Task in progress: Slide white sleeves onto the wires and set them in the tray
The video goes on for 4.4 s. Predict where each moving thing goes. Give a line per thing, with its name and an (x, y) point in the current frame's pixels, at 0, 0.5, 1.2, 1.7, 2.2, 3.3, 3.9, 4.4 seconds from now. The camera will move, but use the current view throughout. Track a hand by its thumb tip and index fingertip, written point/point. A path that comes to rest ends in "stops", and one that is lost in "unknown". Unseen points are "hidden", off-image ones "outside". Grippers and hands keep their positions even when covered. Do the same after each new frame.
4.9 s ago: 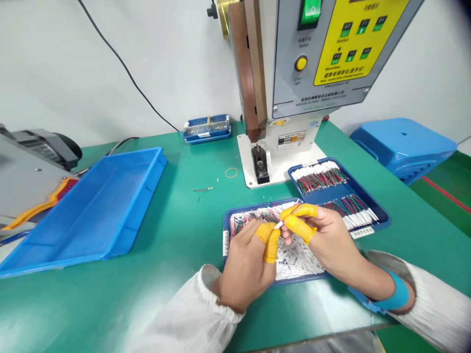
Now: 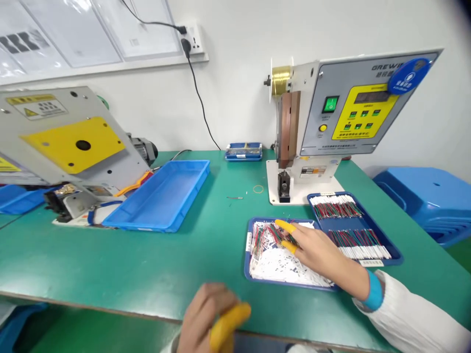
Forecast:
bunch of red, green and black wires: hidden (278, 232) (278, 232) (278, 232) (284, 225) (290, 222) stops
left hand: (235, 300)/(252, 290) (269, 209)/(277, 206) (272, 222)/(279, 215) (267, 223)/(277, 217) (280, 229)/(286, 216) (283, 228)/(288, 223) stops
right hand: (293, 241)/(279, 228) (293, 238)/(279, 225) (293, 238)/(278, 227) (292, 238)/(278, 227) (289, 231)/(288, 223) (296, 227)/(292, 218) (297, 229)/(291, 221) (318, 212)/(319, 203)

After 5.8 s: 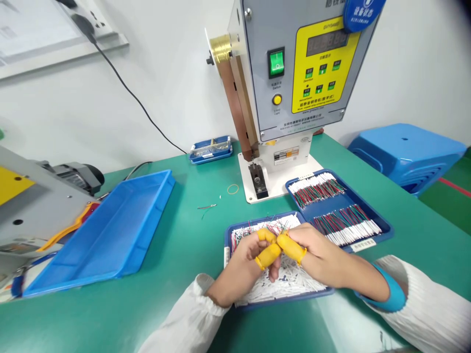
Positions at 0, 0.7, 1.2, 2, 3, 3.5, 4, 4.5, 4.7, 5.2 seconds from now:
bunch of red, green and black wires: (278, 241) (276, 244) (270, 242) (279, 244) (279, 252) (265, 241) (275, 253) (282, 255) (283, 241) (228, 226)
left hand: (284, 249)/(278, 255) (282, 255)/(273, 275) (272, 250)/(261, 273) (283, 253)/(270, 276) (288, 266)/(270, 282) (262, 251)/(253, 271) (285, 272)/(263, 282) (292, 276)/(269, 284) (283, 258)/(263, 269) (227, 217)/(225, 234)
right hand: (282, 246)/(292, 270) (288, 247)/(304, 260) (303, 211)/(310, 235) (291, 241)/(303, 260) (281, 248)/(298, 270) (323, 185)/(317, 207) (287, 253)/(298, 270) (285, 248)/(301, 271) (306, 215)/(306, 242) (284, 283)/(266, 281)

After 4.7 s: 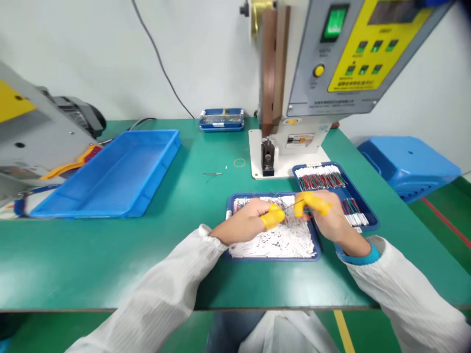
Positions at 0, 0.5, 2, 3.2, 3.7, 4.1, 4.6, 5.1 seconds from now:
bunch of red, green and black wires: (286, 210) (237, 188) (275, 220) (278, 223) (279, 223) (278, 219) (279, 216) (280, 213)
small bunch of white sleeves: hidden hidden (294, 192) (295, 193) (296, 193) (294, 195) (299, 191) (306, 189)
left hand: (283, 223)/(263, 229) (238, 179)/(232, 195) (274, 240)/(282, 248) (279, 237)/(281, 250) (276, 239)/(281, 250) (280, 234)/(281, 248) (284, 225)/(282, 242) (282, 222)/(283, 237)
right hand: (312, 192)/(305, 215) (275, 246)/(259, 242) (294, 195)/(295, 187) (295, 196)/(297, 188) (295, 197)/(298, 187) (294, 196)/(296, 188) (296, 195)/(299, 187) (303, 194)/(308, 186)

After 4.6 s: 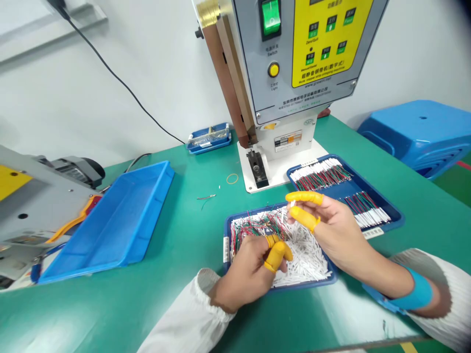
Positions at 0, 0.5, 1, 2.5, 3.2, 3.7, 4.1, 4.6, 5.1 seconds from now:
bunch of red, green and black wires: (278, 236) (278, 234) (281, 235) (286, 240) (284, 236) (285, 235) (282, 233) (288, 242) (288, 241)
small bunch of white sleeves: (291, 206) (296, 204) (303, 207) (292, 208) (291, 212) (290, 212) (284, 218) (292, 212) (289, 216)
left hand: (285, 249)/(289, 268) (280, 249)/(288, 263) (283, 247)/(289, 263) (288, 253)/(290, 272) (287, 249)/(288, 272) (286, 249)/(289, 269) (287, 250)/(289, 268) (291, 265)/(288, 279) (290, 262)/(288, 279)
right hand: (289, 212)/(290, 201) (295, 211)/(298, 200) (303, 218)/(304, 202) (294, 215)/(296, 196) (291, 218)/(293, 200) (289, 219)/(291, 201) (284, 225)/(286, 209) (293, 215)/(295, 198) (290, 220)/(291, 203)

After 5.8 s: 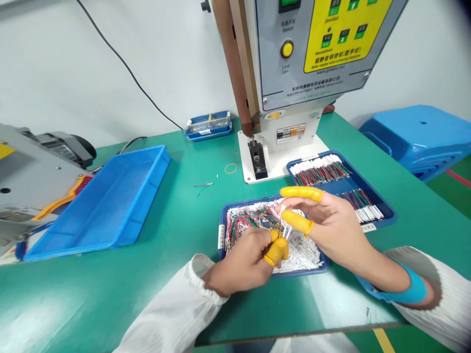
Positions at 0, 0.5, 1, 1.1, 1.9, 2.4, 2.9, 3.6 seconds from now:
bunch of red, green and black wires: (284, 231) (279, 226) (276, 223) (277, 219) (280, 222) (276, 223) (273, 222) (277, 223)
left hand: (283, 250)/(282, 266) (279, 239)/(283, 254) (282, 238)/(284, 249) (284, 234)/(285, 243) (276, 240)/(285, 250) (276, 236)/(273, 243) (268, 234)/(271, 237) (276, 237)/(277, 249)
right hand: (285, 216)/(285, 203) (294, 199)/(295, 188) (281, 220)/(277, 223) (281, 217)/(279, 217) (278, 219)/(279, 217) (276, 227)/(279, 221) (276, 224)/(275, 219) (279, 221)/(282, 224)

